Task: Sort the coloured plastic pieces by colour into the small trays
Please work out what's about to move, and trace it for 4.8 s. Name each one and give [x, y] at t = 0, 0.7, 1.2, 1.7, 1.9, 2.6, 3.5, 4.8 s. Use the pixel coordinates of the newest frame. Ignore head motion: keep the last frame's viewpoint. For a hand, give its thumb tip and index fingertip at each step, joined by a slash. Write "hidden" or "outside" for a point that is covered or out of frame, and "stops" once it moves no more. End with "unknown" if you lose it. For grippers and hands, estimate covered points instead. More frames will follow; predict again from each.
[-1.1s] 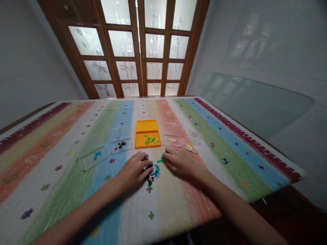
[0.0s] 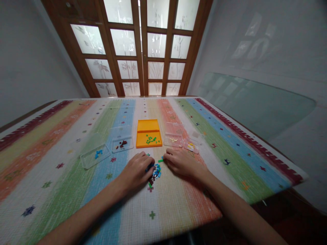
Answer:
left hand: [154, 167]/[154, 168] [155, 166]/[154, 170] [155, 167]/[155, 169] [122, 151]/[124, 149] [101, 149]/[101, 148] [94, 153]/[96, 153] [136, 164]/[140, 163] [146, 162]/[145, 162]

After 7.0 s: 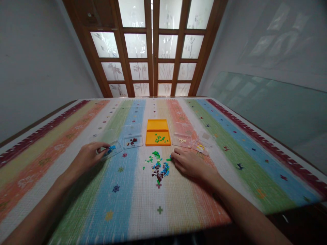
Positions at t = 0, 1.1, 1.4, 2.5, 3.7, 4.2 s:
blue plastic pieces: hidden hidden [155, 163] hidden [107, 149] hidden
left hand: [109, 149]/[111, 150] [154, 164]/[156, 166] [157, 165]/[158, 167] [154, 165]/[157, 167] [109, 148]/[109, 149] [124, 153]/[126, 151]

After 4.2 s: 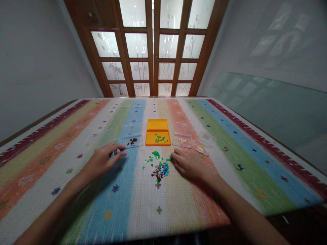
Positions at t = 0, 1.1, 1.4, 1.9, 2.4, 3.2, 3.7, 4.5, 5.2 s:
dark brown plastic pieces: hidden [155, 171] [157, 171] [158, 171] [147, 159] [131, 141] [130, 139] hidden hidden
left hand: [123, 152]/[125, 151] [156, 175]/[159, 175] [157, 174]/[160, 176] [157, 172]/[161, 175] [156, 171]/[159, 175] [136, 142]/[138, 143] [134, 137]/[135, 138] [142, 151]/[144, 150] [155, 165]/[158, 169]

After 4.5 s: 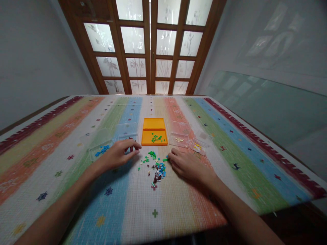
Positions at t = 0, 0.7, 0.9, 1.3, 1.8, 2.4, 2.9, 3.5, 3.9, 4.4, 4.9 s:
dark brown plastic pieces: hidden hidden [154, 167] [155, 168] [155, 167] hidden hidden [124, 139] hidden hidden hidden
left hand: [138, 151]/[140, 151] [151, 166]/[154, 170] [153, 167]/[158, 169] [155, 167]/[159, 171] [154, 168]/[158, 172] [152, 167]/[157, 171] [135, 143]/[140, 144] [125, 137]/[128, 138] [125, 134]/[130, 131] [130, 156]/[141, 157] [136, 158]/[141, 160]
right hand: [172, 162]/[171, 163] [171, 162]/[171, 163] [171, 162]/[171, 163] [172, 162]/[171, 164] [172, 162]/[171, 163] [172, 162]/[171, 163] [173, 162]/[171, 163] [172, 162]/[172, 163] [170, 160]/[168, 161] [165, 155]/[165, 155] [156, 151]/[154, 153]

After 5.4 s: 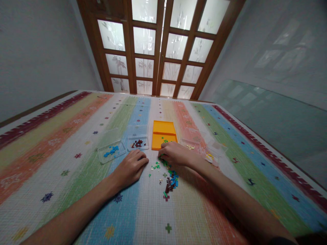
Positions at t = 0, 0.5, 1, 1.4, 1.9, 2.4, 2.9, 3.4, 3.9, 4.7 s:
green plastic pieces: [161, 158] [161, 158] [165, 146] [164, 141] [163, 139] [158, 139] stops
right hand: [163, 157]/[160, 161] [164, 157]/[162, 159] [167, 149]/[164, 148] [163, 141]/[162, 140] [165, 139]/[161, 137] [166, 140]/[160, 139] [170, 168]/[168, 168] [172, 162]/[169, 164] [168, 164]/[167, 166] [169, 164]/[167, 167]

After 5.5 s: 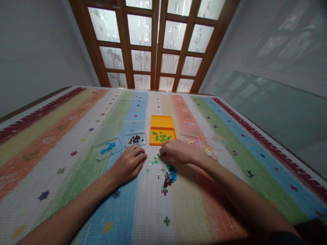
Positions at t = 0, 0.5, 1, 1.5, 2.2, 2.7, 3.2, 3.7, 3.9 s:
right hand: [166, 158]/[164, 160] [167, 159]/[165, 162] [166, 158]/[164, 160] [165, 155]/[165, 157] [163, 157]/[161, 159] [164, 159]/[163, 160] [165, 158]/[165, 159] [192, 135]/[190, 137] [193, 136]/[189, 138]

